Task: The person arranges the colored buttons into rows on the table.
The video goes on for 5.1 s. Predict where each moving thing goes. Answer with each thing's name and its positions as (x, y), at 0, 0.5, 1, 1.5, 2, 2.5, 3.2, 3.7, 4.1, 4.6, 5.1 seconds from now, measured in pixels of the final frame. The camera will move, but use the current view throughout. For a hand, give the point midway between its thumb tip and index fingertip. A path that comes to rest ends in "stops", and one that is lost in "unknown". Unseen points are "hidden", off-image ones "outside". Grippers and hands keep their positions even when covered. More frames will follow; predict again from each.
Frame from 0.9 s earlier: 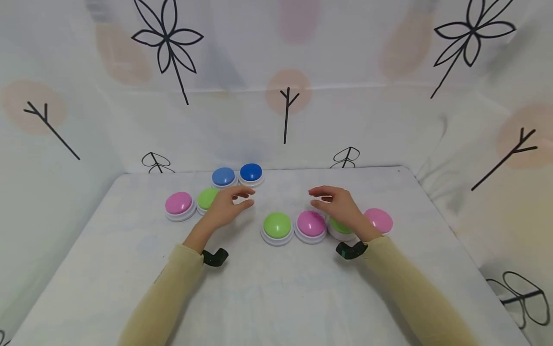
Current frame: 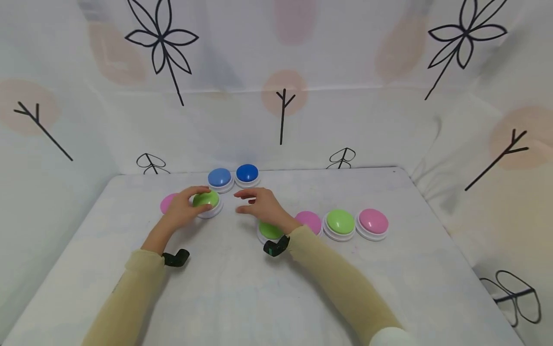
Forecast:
green button with white base: (207, 202) (207, 202) (207, 203) (206, 204) (209, 206) (211, 208) (217, 215) (222, 220) (231, 227) (241, 235) (251, 244)
left hand: (217, 199) (214, 200) (214, 203) (214, 204) (216, 204) (218, 208) (223, 213) (228, 219) (234, 226) (242, 235) (251, 244)
right hand: (243, 203) (224, 204) (218, 204) (220, 206) (222, 207) (225, 208) (229, 213) (234, 218) (243, 225) (254, 235) (266, 245)

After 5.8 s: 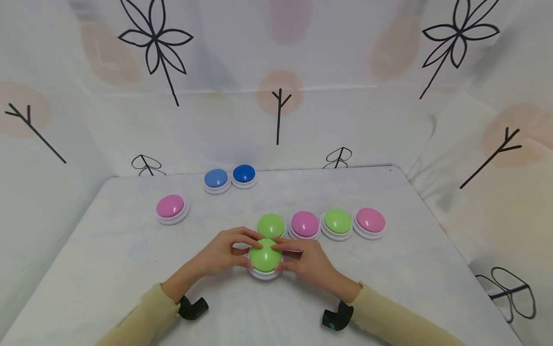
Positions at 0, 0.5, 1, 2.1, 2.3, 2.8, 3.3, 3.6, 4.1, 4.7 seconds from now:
green button with white base: (265, 258) (274, 265) stops
left hand: (266, 258) (275, 265) (275, 263) (264, 249) (253, 242) (215, 223) (180, 207) (172, 203) (176, 208) (176, 209)
right hand: (282, 259) (288, 266) (288, 266) (289, 250) (282, 243) (247, 226) (216, 209) (203, 208) (189, 207) (185, 211)

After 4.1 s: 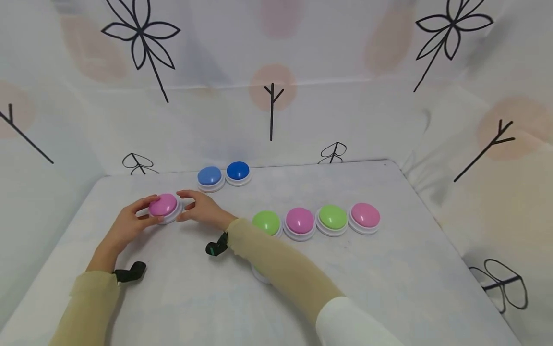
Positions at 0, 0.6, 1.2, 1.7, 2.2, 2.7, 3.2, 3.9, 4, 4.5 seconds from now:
pink button with white base: (164, 208) (165, 208) (167, 208) (172, 206) (179, 203) (197, 202) (217, 207) (252, 218) (259, 221) (286, 229)
left hand: (168, 207) (168, 208) (169, 207) (173, 205) (181, 201) (199, 200) (218, 206) (251, 218) (259, 219) (285, 227)
right hand: (182, 206) (178, 210) (180, 207) (187, 202) (193, 198) (211, 196) (232, 202) (268, 214) (276, 217) (304, 227)

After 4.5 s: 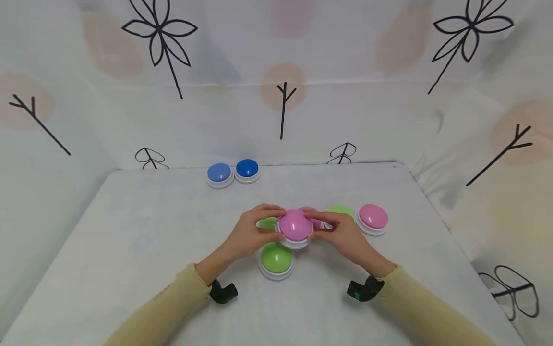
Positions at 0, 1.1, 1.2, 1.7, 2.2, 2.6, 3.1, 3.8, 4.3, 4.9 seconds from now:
pink button with white base: (296, 228) (315, 255) stops
left hand: (295, 225) (314, 251) (314, 251) (313, 251) (307, 242) (280, 211) (256, 185) (250, 167) (252, 169) (253, 171)
right hand: (313, 226) (332, 252) (331, 252) (331, 254) (331, 241) (318, 213) (292, 183) (267, 168) (258, 170) (262, 170)

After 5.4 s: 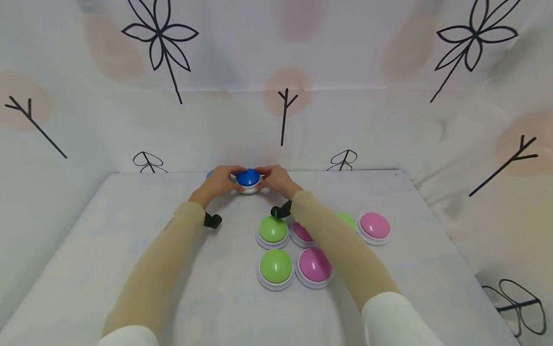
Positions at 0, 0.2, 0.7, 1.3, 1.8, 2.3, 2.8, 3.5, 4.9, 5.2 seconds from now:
dark blue button with white base: (248, 180) (251, 176) (259, 175) (282, 190) (315, 210) (343, 232) (364, 247) (376, 269) (350, 266) (354, 264)
left hand: (254, 179) (255, 176) (263, 174) (287, 190) (318, 209) (345, 230) (364, 245) (378, 263) (355, 263) (350, 250)
right hand: (262, 178) (263, 175) (272, 174) (299, 191) (334, 209) (364, 232) (384, 247) (397, 270) (368, 266) (370, 256)

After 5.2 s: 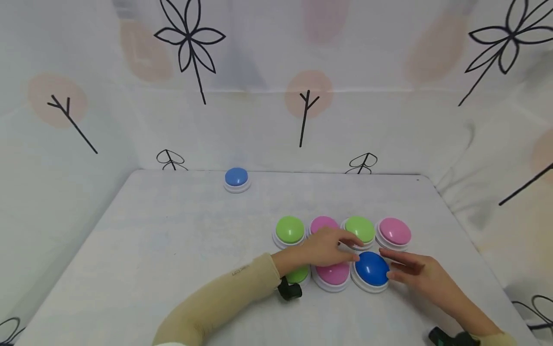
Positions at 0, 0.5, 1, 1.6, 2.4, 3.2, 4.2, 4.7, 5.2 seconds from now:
light blue button with white base: (237, 179) (237, 179) (237, 179) (237, 179) (239, 179) (255, 176) (321, 190) (353, 206) (385, 227)
left hand: (370, 255) (326, 213) (251, 176) (237, 174) (241, 177) (255, 173) (319, 187) (353, 202) (384, 221)
right hand: (391, 262) (375, 225) (315, 192) (256, 177) (252, 179) (267, 174) (337, 190) (372, 204) (405, 225)

